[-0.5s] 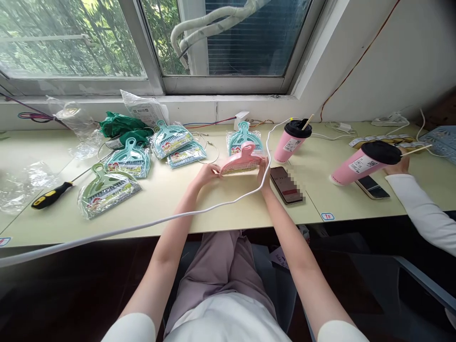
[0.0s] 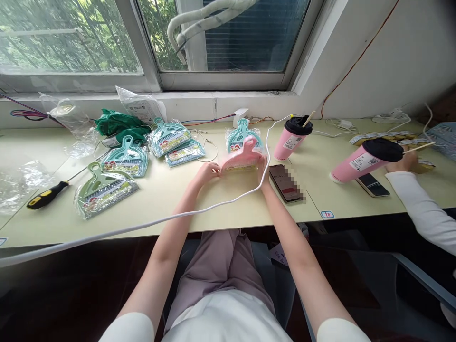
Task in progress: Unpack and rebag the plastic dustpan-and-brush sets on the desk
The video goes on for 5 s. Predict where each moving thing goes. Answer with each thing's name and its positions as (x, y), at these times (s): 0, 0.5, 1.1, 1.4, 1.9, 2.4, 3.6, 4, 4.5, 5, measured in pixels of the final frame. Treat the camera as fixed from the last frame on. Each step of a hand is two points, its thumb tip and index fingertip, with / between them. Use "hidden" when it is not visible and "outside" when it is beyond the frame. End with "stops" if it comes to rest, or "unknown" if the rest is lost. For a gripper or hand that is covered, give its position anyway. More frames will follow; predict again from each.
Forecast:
left hand: (223, 179)/(223, 178) (223, 170)/(220, 174) (221, 167)/(223, 165) (222, 167)/(224, 168) (220, 166)/(223, 167) (222, 166)/(223, 167) (224, 167)/(225, 169) stops

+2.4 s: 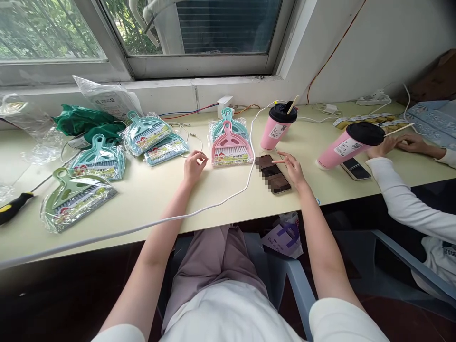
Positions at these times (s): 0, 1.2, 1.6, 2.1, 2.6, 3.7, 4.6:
left hand: (206, 161)/(208, 161) (209, 162)/(210, 163) (208, 163)/(212, 162) (211, 162)/(212, 162) (210, 161)/(212, 162) (231, 174)/(234, 160) (217, 159)/(220, 158)
right hand: (285, 157)/(272, 163) (283, 160)/(275, 160) (278, 182)/(280, 164) (264, 161)/(277, 152) (255, 166)/(271, 156) (274, 168)/(268, 168) (273, 171)/(267, 173)

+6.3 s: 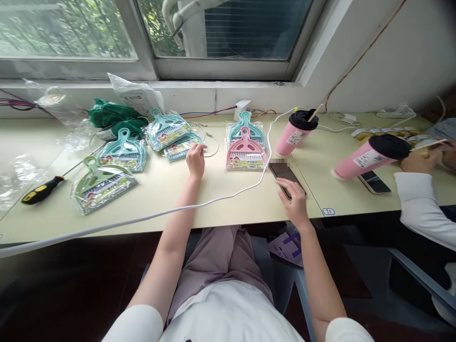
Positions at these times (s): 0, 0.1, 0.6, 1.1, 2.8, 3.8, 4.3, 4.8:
teal dustpan: (167, 129) (167, 129) (167, 129) (163, 131) (207, 151) (187, 141) (190, 134) (202, 137)
teal hand brush with gray bristles: (167, 130) (167, 130) (167, 130) (164, 132) (207, 151) (188, 141) (191, 135) (202, 138)
colorful paper label card: (172, 136) (172, 136) (172, 136) (171, 138) (201, 163) (191, 150) (196, 146) (207, 151)
clear plastic bag: (167, 130) (167, 130) (167, 130) (163, 132) (205, 152) (186, 141) (189, 134) (200, 136)
left hand: (200, 151)/(206, 148) (188, 150)/(193, 145) (167, 147)/(157, 137) (158, 145)/(148, 141) (192, 147)/(190, 149) (177, 143)/(176, 144) (171, 139)/(168, 135) (182, 139)/(181, 134)
right hand: (276, 190)/(269, 183) (244, 195)/(236, 196) (196, 178)/(190, 173) (196, 179)/(191, 176) (202, 165)/(200, 160) (194, 172)/(191, 175) (205, 154)/(205, 156) (209, 151)/(214, 159)

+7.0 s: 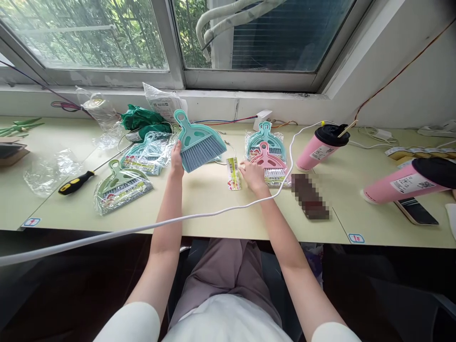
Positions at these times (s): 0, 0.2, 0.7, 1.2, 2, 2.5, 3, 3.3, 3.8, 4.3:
teal dustpan: (199, 142) (206, 147) (226, 159) (195, 148) (203, 167) (209, 157) (229, 171) stops
teal hand brush with gray bristles: (199, 145) (206, 150) (231, 160) (252, 165) (255, 173) (236, 173) (224, 170) stops
left hand: (179, 139)/(184, 136) (190, 141)/(194, 138) (223, 151)/(230, 150) (180, 143)/(184, 145) (196, 160)/(190, 162) (199, 147)/(198, 147) (225, 166)/(226, 158) (228, 168)/(225, 162) (228, 164)/(221, 168) (223, 158)/(217, 163)
right hand: (240, 166)/(240, 164) (235, 160)/(233, 155) (241, 155)/(236, 161) (262, 152)/(256, 158) (263, 161)/(262, 160) (240, 152)/(238, 154) (234, 158)/(233, 156) (239, 157)/(243, 150) (234, 158)/(233, 157) (240, 151)/(235, 153)

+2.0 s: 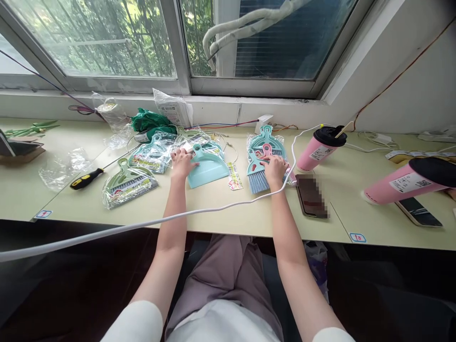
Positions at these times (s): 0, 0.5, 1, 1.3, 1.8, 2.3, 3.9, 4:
teal dustpan: (207, 166) (212, 156) (231, 169) (229, 169) (229, 170) (230, 168) hidden (201, 142)
teal hand brush with gray bristles: (256, 173) (238, 169) (226, 168) (229, 170) (229, 171) (229, 170) hidden (203, 144)
colorful paper label card: (234, 176) hidden hidden hidden hidden hidden (236, 187) (235, 182)
left hand: (199, 159)/(194, 161) (203, 146)/(202, 146) (228, 163)/(228, 157) (230, 165)/(227, 160) (230, 161)/(223, 166) (226, 157)/(220, 161) unknown
right hand: (264, 161)/(263, 160) (242, 150)/(240, 152) (236, 156)/(236, 154) (241, 155)/(245, 149) (236, 156)/(235, 156) (242, 150)/(238, 152) (230, 175)/(231, 168) (230, 179)/(229, 170)

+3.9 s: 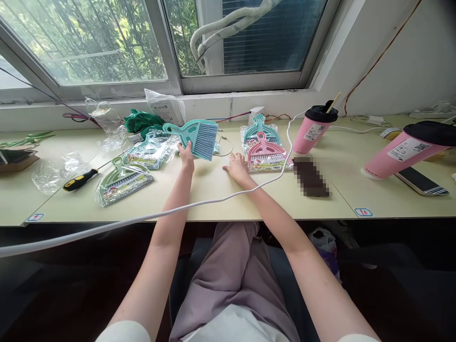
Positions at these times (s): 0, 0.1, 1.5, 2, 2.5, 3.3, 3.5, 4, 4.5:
teal dustpan: hidden (194, 136) (202, 137) (227, 138) stops
teal hand brush with gray bristles: hidden (196, 137) (204, 139) (228, 140) stops
colorful paper label card: (232, 175) (231, 169) (229, 150) (237, 152) (239, 151) (236, 147) stops
right hand: (226, 166)/(227, 159) (227, 170)/(225, 162) (220, 149)/(225, 152) (231, 147)/(244, 143) (231, 144)/(259, 137) (239, 146)/(243, 137) stops

